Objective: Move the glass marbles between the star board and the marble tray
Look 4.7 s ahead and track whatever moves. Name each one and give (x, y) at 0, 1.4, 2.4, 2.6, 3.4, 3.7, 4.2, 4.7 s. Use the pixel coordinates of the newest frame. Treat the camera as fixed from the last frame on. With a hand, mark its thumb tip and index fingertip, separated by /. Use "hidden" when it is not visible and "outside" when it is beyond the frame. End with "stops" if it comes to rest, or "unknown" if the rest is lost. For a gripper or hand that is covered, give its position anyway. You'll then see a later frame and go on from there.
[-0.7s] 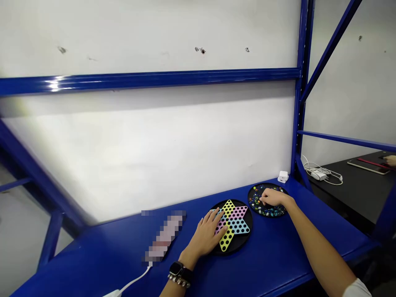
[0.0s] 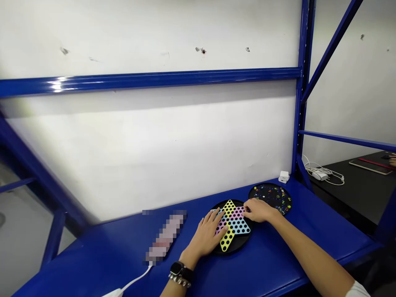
dark blue glass marbles: (247, 210) (249, 219) stops
right hand: (244, 214)/(247, 215) (278, 209)/(272, 207) (265, 210)/(263, 208) (254, 207)/(254, 207) (257, 203)/(260, 207) (265, 211)/(262, 211) (256, 194)/(255, 193) (256, 195)/(254, 195)

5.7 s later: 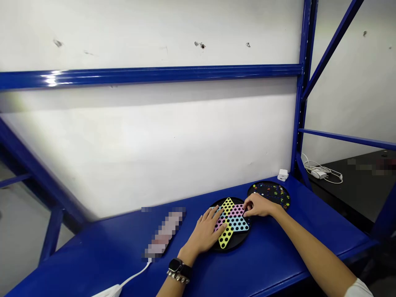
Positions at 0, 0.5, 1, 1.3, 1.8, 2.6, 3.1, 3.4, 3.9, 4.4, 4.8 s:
light blue glass marbles: hidden hidden hidden hidden hidden hidden hidden hidden (267, 190) (236, 191) (234, 193)
right hand: (244, 216)/(245, 214) (264, 202)/(271, 204) (262, 199)/(270, 208) (260, 203)/(269, 211) (261, 206)/(270, 211) (259, 204)/(261, 207) (258, 203)/(266, 211) (261, 193)/(269, 206) (263, 180)/(270, 187) (234, 180)/(238, 187) (231, 182)/(235, 191)

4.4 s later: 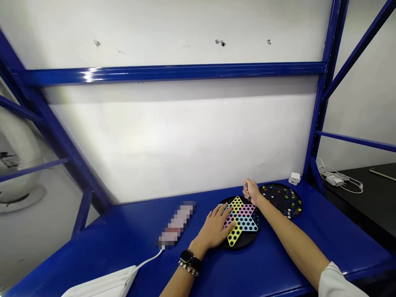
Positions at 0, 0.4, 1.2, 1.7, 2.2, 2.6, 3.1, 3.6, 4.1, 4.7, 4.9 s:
light blue glass marbles: (247, 190) (244, 191) (246, 196) (248, 199) stops
left hand: (236, 222)/(233, 208) (235, 222)/(233, 208) (235, 222)/(233, 207) (234, 222)/(233, 207) (245, 224)/(245, 221) (241, 211)/(241, 211) (246, 205)/(247, 203) (241, 217)/(240, 202) (246, 216)/(242, 199) stops
right hand: (245, 179)/(248, 187) (241, 180)/(245, 190) (239, 184)/(246, 194) (246, 179)/(245, 192) (249, 175)/(242, 189) (252, 174)/(243, 187) (275, 179)/(274, 190) (298, 172)/(293, 179) (281, 186)/(278, 185) (273, 187)/(270, 187) (261, 189)/(260, 189)

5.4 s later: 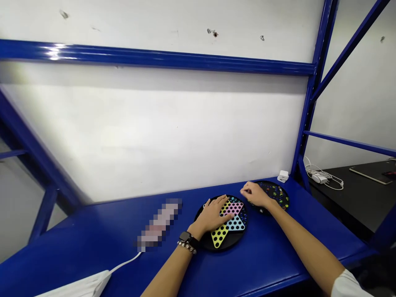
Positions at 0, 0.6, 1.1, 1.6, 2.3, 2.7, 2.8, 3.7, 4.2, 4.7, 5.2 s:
white glass marbles: hidden hidden (255, 191) (259, 188) (265, 185) hidden hidden hidden (278, 184) hidden hidden
left hand: (234, 214)/(231, 199) (234, 214)/(231, 198) (234, 214)/(230, 198) (234, 214)/(231, 198) (234, 214)/(230, 198) (234, 214)/(230, 198) (234, 214)/(230, 198) (233, 214)/(230, 198) (233, 213)/(231, 199) (267, 224)/(265, 215) (263, 210)/(261, 206)
right hand: (242, 192)/(242, 196) (257, 201)/(254, 201) (254, 192)/(254, 193) (251, 200)/(254, 200) (262, 177)/(263, 183) (251, 199)/(260, 204) (249, 200)/(256, 207) (245, 201)/(254, 210) (274, 174)/(276, 185) (280, 211)/(281, 207) (276, 210)/(279, 209)

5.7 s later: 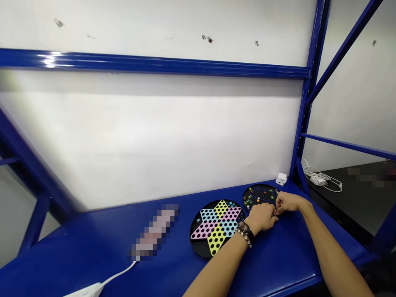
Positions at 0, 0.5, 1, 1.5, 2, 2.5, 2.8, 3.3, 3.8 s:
left hand: (279, 219)/(275, 215) (229, 238)/(230, 237) (221, 221)/(221, 223) stops
right hand: (278, 215)/(280, 214) (278, 217)/(281, 214) (228, 242)/(230, 239) (224, 244)/(232, 243) (212, 251)/(220, 249) (268, 189)/(268, 190) (278, 201)/(278, 200) (271, 204)/(278, 207) (263, 203)/(270, 210)

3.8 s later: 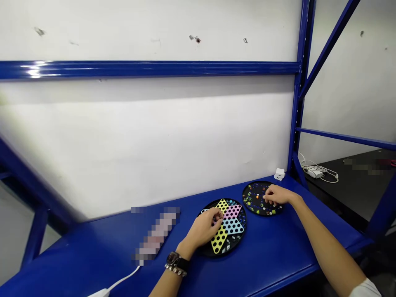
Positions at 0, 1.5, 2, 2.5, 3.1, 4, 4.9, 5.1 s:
green glass marbles: (265, 197) (249, 200) (261, 182) (249, 199) (251, 207) (248, 204) hidden hidden
right hand: (262, 199)/(269, 205) (250, 203)/(248, 202) (259, 177)/(258, 179) (248, 199)/(251, 203) (251, 216)/(250, 212) (247, 208)/(246, 211) (256, 182)/(255, 188) (246, 195)/(249, 195)

